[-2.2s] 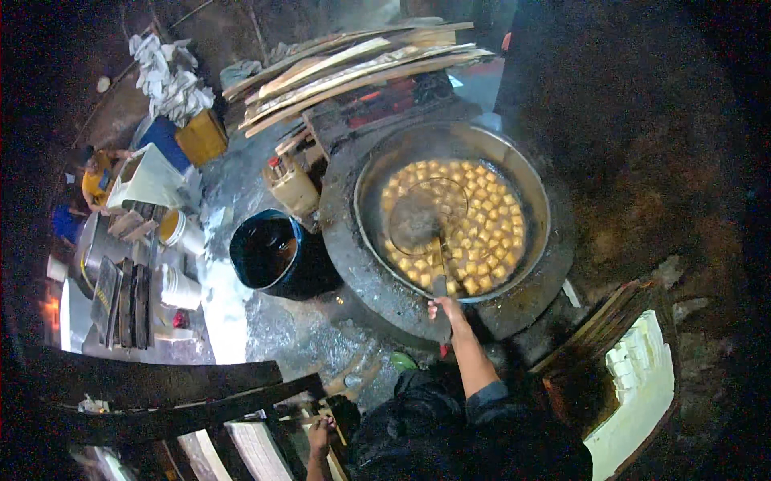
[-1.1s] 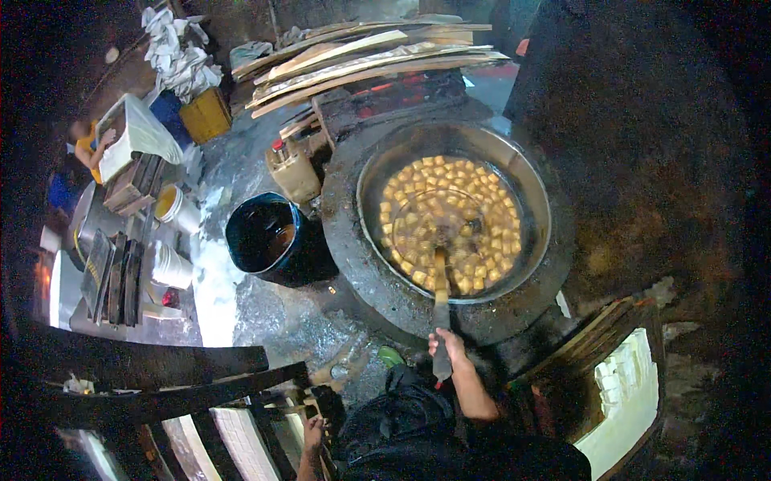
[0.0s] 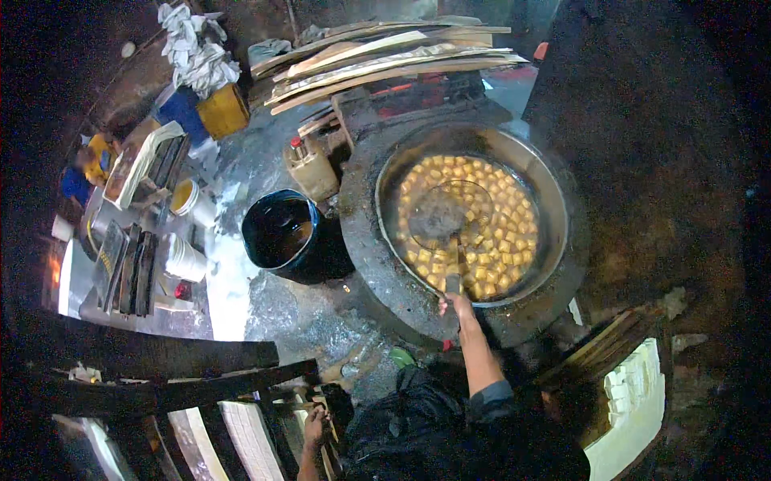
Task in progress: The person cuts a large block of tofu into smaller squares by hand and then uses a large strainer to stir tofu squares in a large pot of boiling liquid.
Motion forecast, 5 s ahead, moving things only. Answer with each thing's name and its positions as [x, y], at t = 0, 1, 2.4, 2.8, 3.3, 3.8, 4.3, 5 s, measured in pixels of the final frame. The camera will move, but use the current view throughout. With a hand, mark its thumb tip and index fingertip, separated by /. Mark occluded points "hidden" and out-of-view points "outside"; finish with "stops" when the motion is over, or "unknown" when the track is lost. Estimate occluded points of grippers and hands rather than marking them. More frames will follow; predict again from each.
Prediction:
long-handled wire mesh strainer: [452, 228] [439, 237] [483, 267] [465, 237] [456, 229] [452, 224] [448, 220] [448, 217]
right hand: [446, 294]/[443, 298] [442, 316]/[439, 319] [458, 337]/[455, 338] [450, 322]/[448, 324] [449, 303]/[448, 305] [444, 288]/[442, 292] [445, 301]/[442, 304] [444, 311]/[445, 311]

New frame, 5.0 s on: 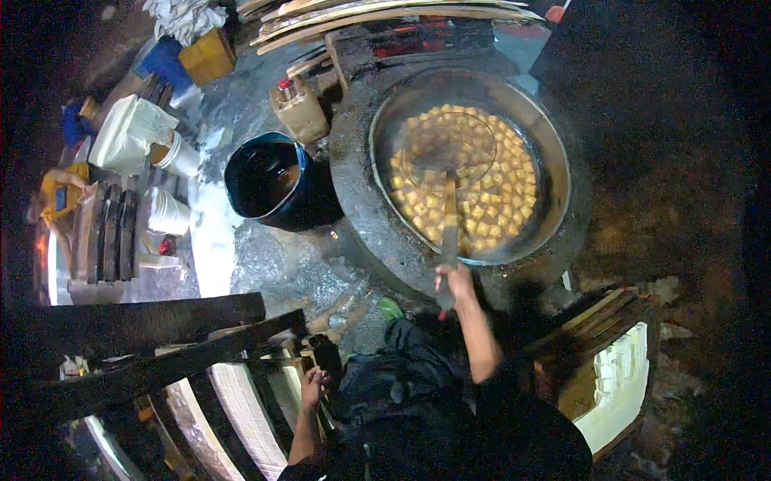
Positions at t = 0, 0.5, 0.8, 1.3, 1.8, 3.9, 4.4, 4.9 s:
long-handled wire mesh strainer: [451, 166] [447, 181] [463, 186] [452, 195] [471, 214] [492, 197] [498, 192] [507, 183]
left hand: [320, 370]/[320, 368] [316, 356]/[319, 356] [318, 367]/[322, 366] [313, 357]/[314, 353] [318, 360]/[320, 361] stops
right hand: [441, 267]/[441, 268] [441, 274]/[441, 275] [458, 302]/[457, 302] [451, 303]/[454, 299] [459, 298]/[449, 305] [485, 262]/[474, 261] [491, 280]/[480, 281] [488, 231]/[484, 234]

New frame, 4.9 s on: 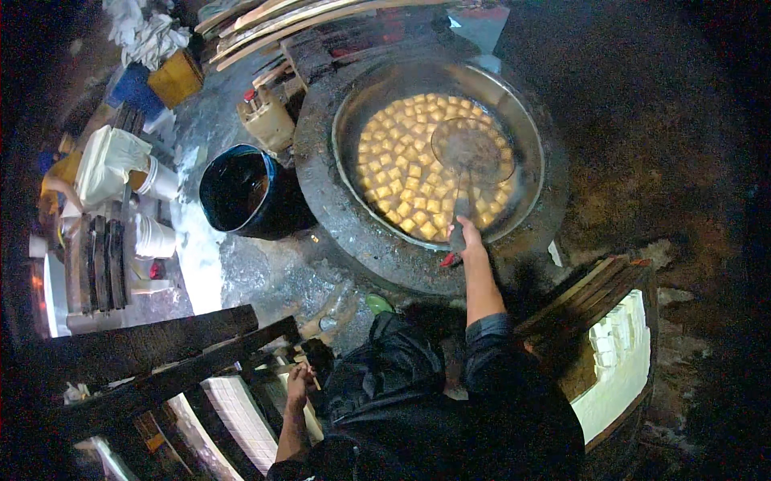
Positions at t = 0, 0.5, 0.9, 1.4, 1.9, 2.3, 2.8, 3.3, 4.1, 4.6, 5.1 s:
long-handled wire mesh strainer: [470, 164] [463, 163] [466, 165] [462, 167] [460, 167] [458, 168] [457, 152] [446, 140] [451, 144] [449, 151] [448, 151]
left hand: [304, 365]/[305, 363] [306, 370]/[308, 367] [310, 374]/[312, 372] [313, 381]/[314, 377] [313, 388]/[315, 387] [314, 388]/[316, 386] [311, 387]/[313, 384] [304, 378]/[307, 375] [312, 379]/[314, 378] stops
right hand: [457, 215]/[453, 219] [459, 210]/[453, 211] [455, 217]/[445, 218] [449, 213]/[441, 217] [448, 213]/[441, 214] [446, 218]/[439, 222] [464, 211]/[461, 215] [463, 184]/[453, 188] [458, 190]/[446, 195] [462, 198]/[452, 203] [461, 199]/[451, 201]

